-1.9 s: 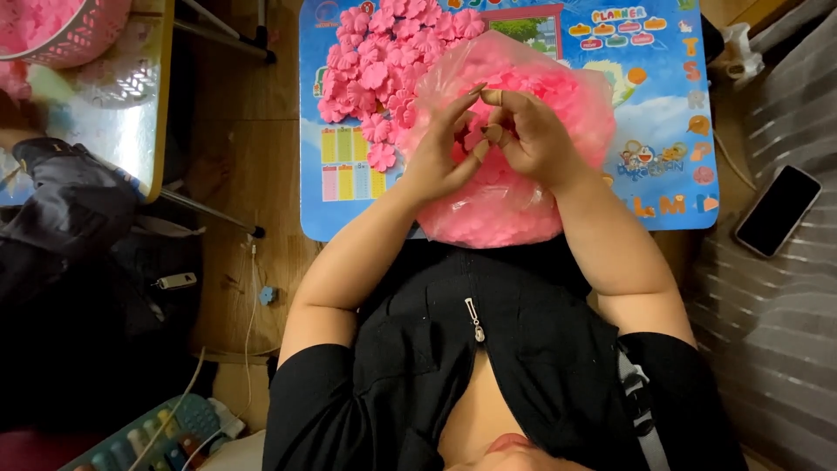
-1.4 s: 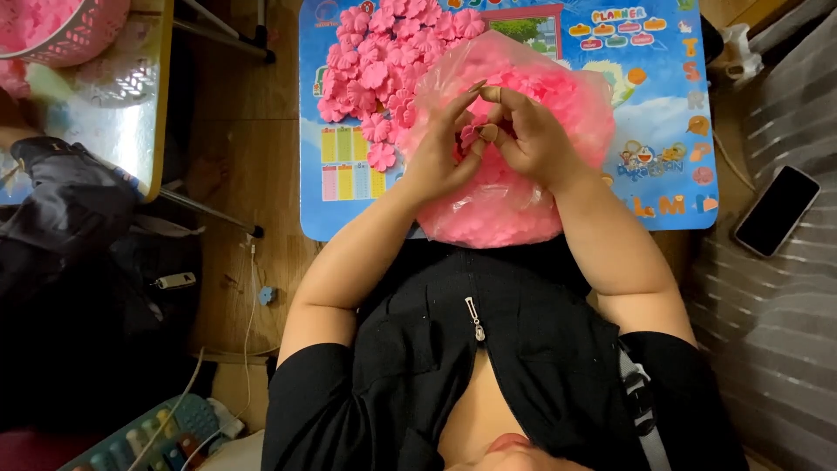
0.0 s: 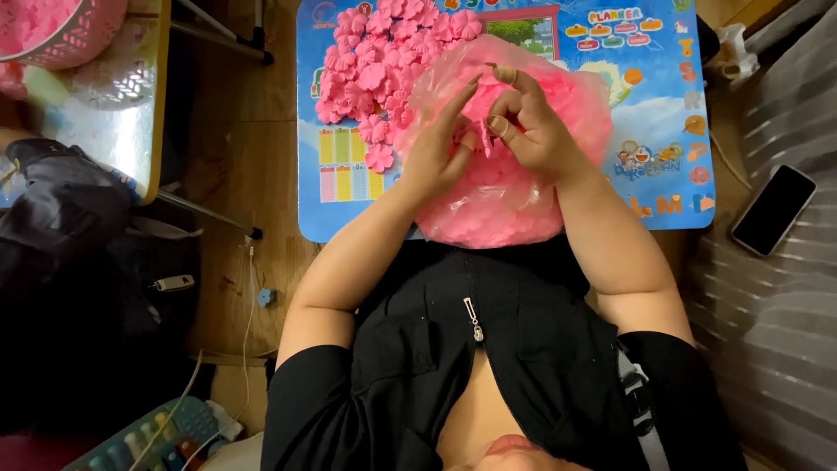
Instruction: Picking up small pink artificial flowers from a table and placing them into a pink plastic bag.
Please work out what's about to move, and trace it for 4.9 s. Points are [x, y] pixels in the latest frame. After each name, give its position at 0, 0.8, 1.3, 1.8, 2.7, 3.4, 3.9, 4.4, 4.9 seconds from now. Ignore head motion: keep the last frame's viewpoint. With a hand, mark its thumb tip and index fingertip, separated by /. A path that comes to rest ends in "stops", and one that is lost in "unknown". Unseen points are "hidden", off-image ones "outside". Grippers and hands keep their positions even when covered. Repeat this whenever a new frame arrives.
left hand: [467, 141]/[475, 85] [478, 138]/[473, 133] [462, 135]/[478, 119] [466, 129]/[477, 107] [488, 143]/[480, 140] [479, 138]/[479, 127] [483, 146]/[477, 130] [477, 148]/[475, 145] [468, 142]/[477, 124]
right hand: [487, 126]/[493, 71] [518, 92]/[535, 59] [516, 91]/[538, 42] [489, 127]/[503, 64] [487, 123]/[480, 104] [508, 106]/[513, 81] [491, 120]/[487, 102] [524, 85]/[525, 61] [505, 103]/[512, 67]

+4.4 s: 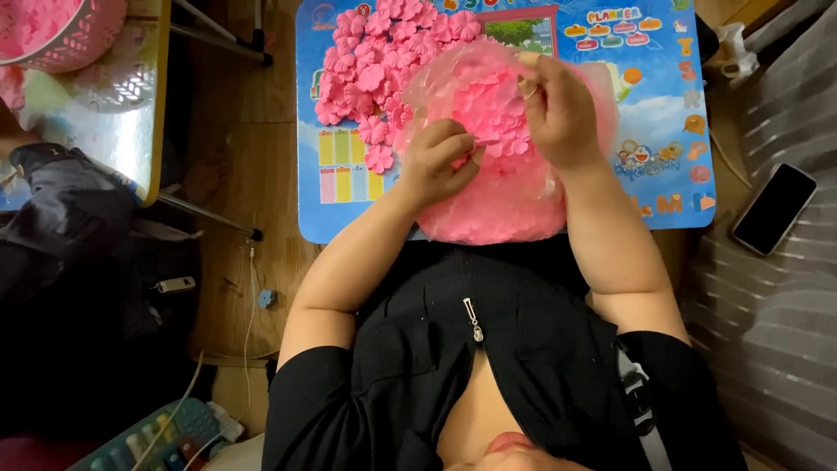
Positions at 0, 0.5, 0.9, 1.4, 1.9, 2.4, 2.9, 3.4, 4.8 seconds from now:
left hand: [477, 147]/[474, 145] [467, 141]/[477, 123] [472, 140]/[477, 126] [469, 136]/[481, 122] [476, 131]/[483, 107] [488, 139]/[480, 123] [476, 131]/[474, 129] [478, 144]/[473, 136] [477, 138]/[478, 127]
right hand: [524, 84]/[525, 60] [505, 103]/[511, 66] [485, 124]/[494, 105] [510, 102]/[502, 75] [495, 125]/[499, 83] [495, 116]/[476, 106] [526, 95]/[506, 69] [484, 123]/[467, 102] [487, 124]/[495, 96]

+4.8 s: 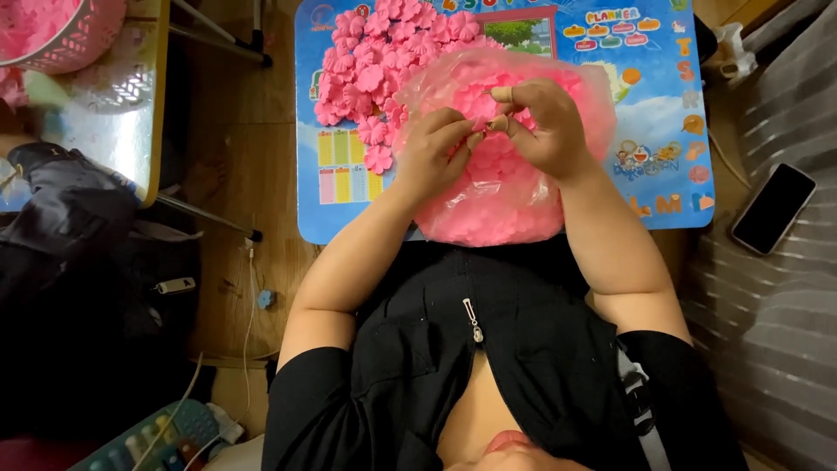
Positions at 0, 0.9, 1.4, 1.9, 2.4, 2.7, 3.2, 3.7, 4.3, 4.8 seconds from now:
small stack of pink flowers: [480, 130] [465, 133] [475, 137] [462, 120] [477, 131] [484, 130] [484, 133] hidden hidden hidden
left hand: [477, 137]/[478, 126] [474, 133]/[456, 144] [487, 143]/[468, 135] [467, 124]/[471, 104] [476, 145]/[480, 103] [482, 148]/[486, 97] [484, 140]/[477, 142] [482, 135]/[458, 145] [440, 126]/[465, 79] [435, 197]/[458, 120]
right hand: [487, 124]/[495, 96] [518, 93]/[527, 61] [480, 140]/[480, 104] [496, 108]/[505, 71] [482, 149]/[489, 89] [477, 138]/[484, 119] [479, 132]/[493, 120] [520, 90]/[523, 69] [521, 88]/[526, 56] [498, 143]/[485, 115]

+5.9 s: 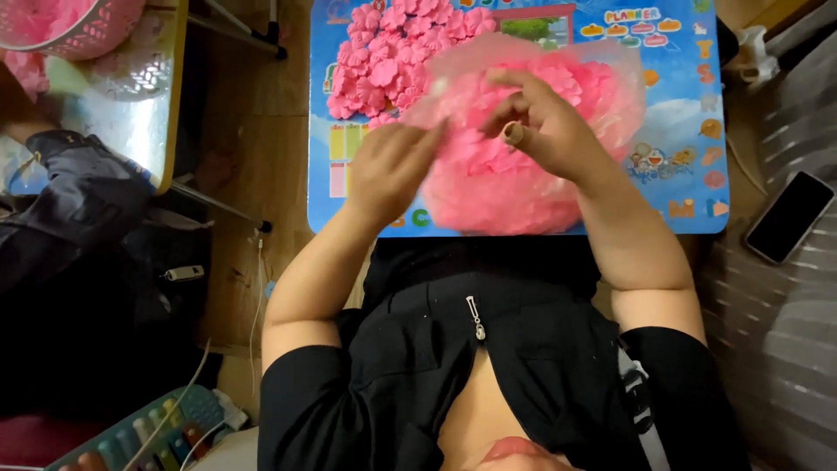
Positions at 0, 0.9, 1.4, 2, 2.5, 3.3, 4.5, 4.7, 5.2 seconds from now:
left hand: [431, 145]/[443, 121] [484, 124]/[486, 119] [508, 140]/[486, 128] [501, 139]/[495, 130] [509, 149]/[493, 131] [488, 124]/[482, 120] [518, 160]/[487, 134] [517, 162]/[491, 134] [494, 136]/[488, 131]
right hand: [507, 133]/[489, 78] [497, 133]/[505, 97] [491, 122]/[500, 110] [489, 147]/[503, 104] [497, 128]/[496, 109] [527, 87]/[530, 68] [491, 125]/[498, 130] [496, 120]/[499, 124] [535, 81]/[544, 61]

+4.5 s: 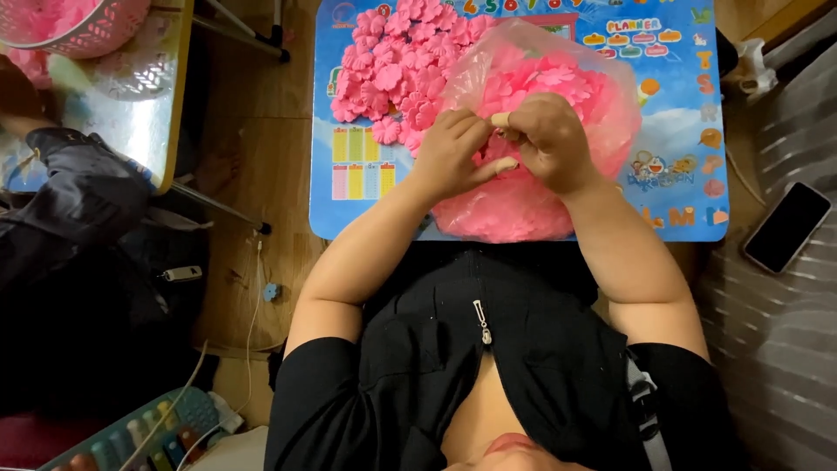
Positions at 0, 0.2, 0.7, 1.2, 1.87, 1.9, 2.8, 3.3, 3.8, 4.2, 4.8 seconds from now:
small stack of pink flowers: [498, 137] [499, 137] [491, 134] [496, 141] [502, 136] [502, 135] [483, 120] [494, 141] [499, 141] [502, 133] [496, 123]
left hand: [521, 162]/[491, 136] [520, 164]/[495, 136] [498, 138]/[492, 133] [506, 144]/[500, 133] [512, 152]/[496, 136] [511, 152]/[496, 136] [486, 123]/[480, 119] [498, 145]/[493, 138] [513, 153]/[485, 150] [509, 149]/[493, 142] [496, 130]/[502, 111]
right hand: [495, 127]/[502, 132] [500, 122]/[503, 126] [539, 84]/[548, 64] [498, 144]/[498, 120] [509, 117]/[500, 106] [511, 114]/[500, 105] [553, 90]/[562, 70] [485, 147]/[505, 116] [499, 128]/[504, 114] [504, 118]/[500, 106] [518, 111]/[522, 82]

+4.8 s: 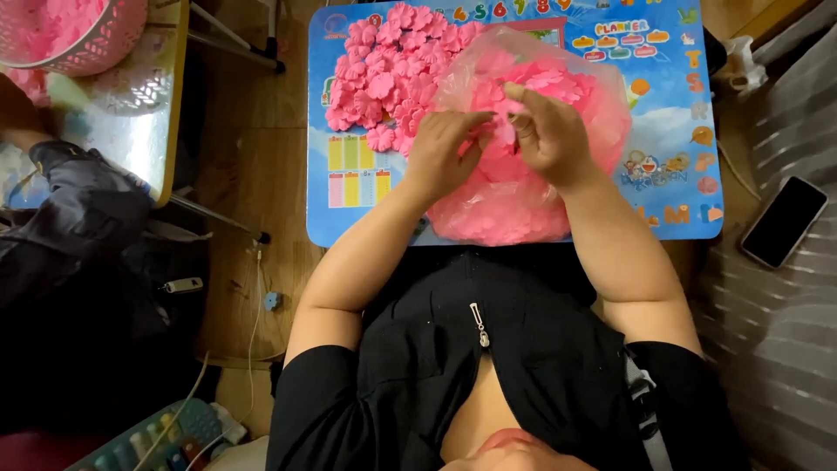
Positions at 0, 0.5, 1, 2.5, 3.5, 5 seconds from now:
left hand: [487, 136]/[492, 116] [488, 136]/[483, 98] [506, 157]/[490, 105] [504, 156]/[496, 104] [512, 164]/[485, 95] [498, 152]/[500, 108]
right hand: [509, 117]/[511, 88] [520, 108]/[533, 67] [490, 138]/[499, 113] [486, 140]/[494, 120] [494, 128]/[494, 117] [515, 108]/[522, 94]

